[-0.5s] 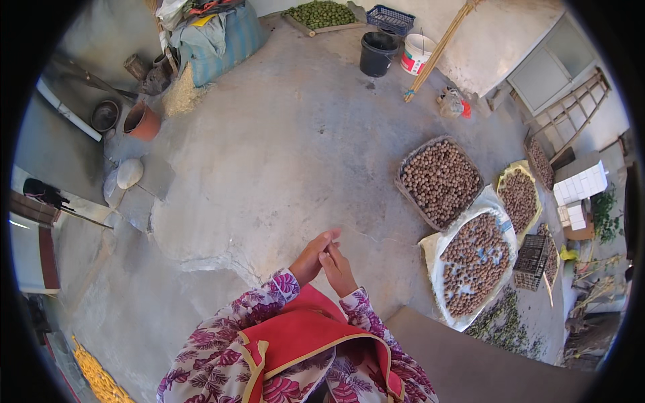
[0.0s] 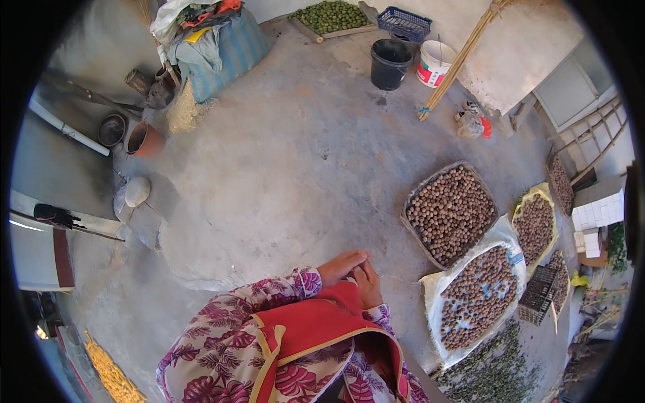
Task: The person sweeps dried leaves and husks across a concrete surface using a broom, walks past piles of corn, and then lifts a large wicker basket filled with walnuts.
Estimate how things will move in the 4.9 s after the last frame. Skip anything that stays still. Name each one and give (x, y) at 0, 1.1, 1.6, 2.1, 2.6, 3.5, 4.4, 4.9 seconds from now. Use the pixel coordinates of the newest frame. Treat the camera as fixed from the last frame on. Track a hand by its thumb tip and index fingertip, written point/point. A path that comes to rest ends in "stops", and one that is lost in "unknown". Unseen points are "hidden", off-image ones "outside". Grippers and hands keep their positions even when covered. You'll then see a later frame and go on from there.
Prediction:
large wicker basket of walnuts: (450, 214) (450, 214) (450, 214) (450, 214) (450, 214) (450, 214) (439, 201) (446, 208)
left hand: (361, 255)/(369, 258) (436, 116)/(438, 125) (475, 117)/(475, 125) (496, 116)/(495, 124) (500, 140)/(496, 148) (474, 164)/(476, 163) (474, 175)/(475, 172) (476, 175)/(477, 175)
right hand: (356, 269)/(356, 256) (431, 124)/(430, 122) (472, 122)/(470, 122) (492, 116)/(490, 120) (493, 142)/(492, 144) (434, 213)/(427, 219) (415, 240)/(409, 244) (417, 243)/(413, 246)

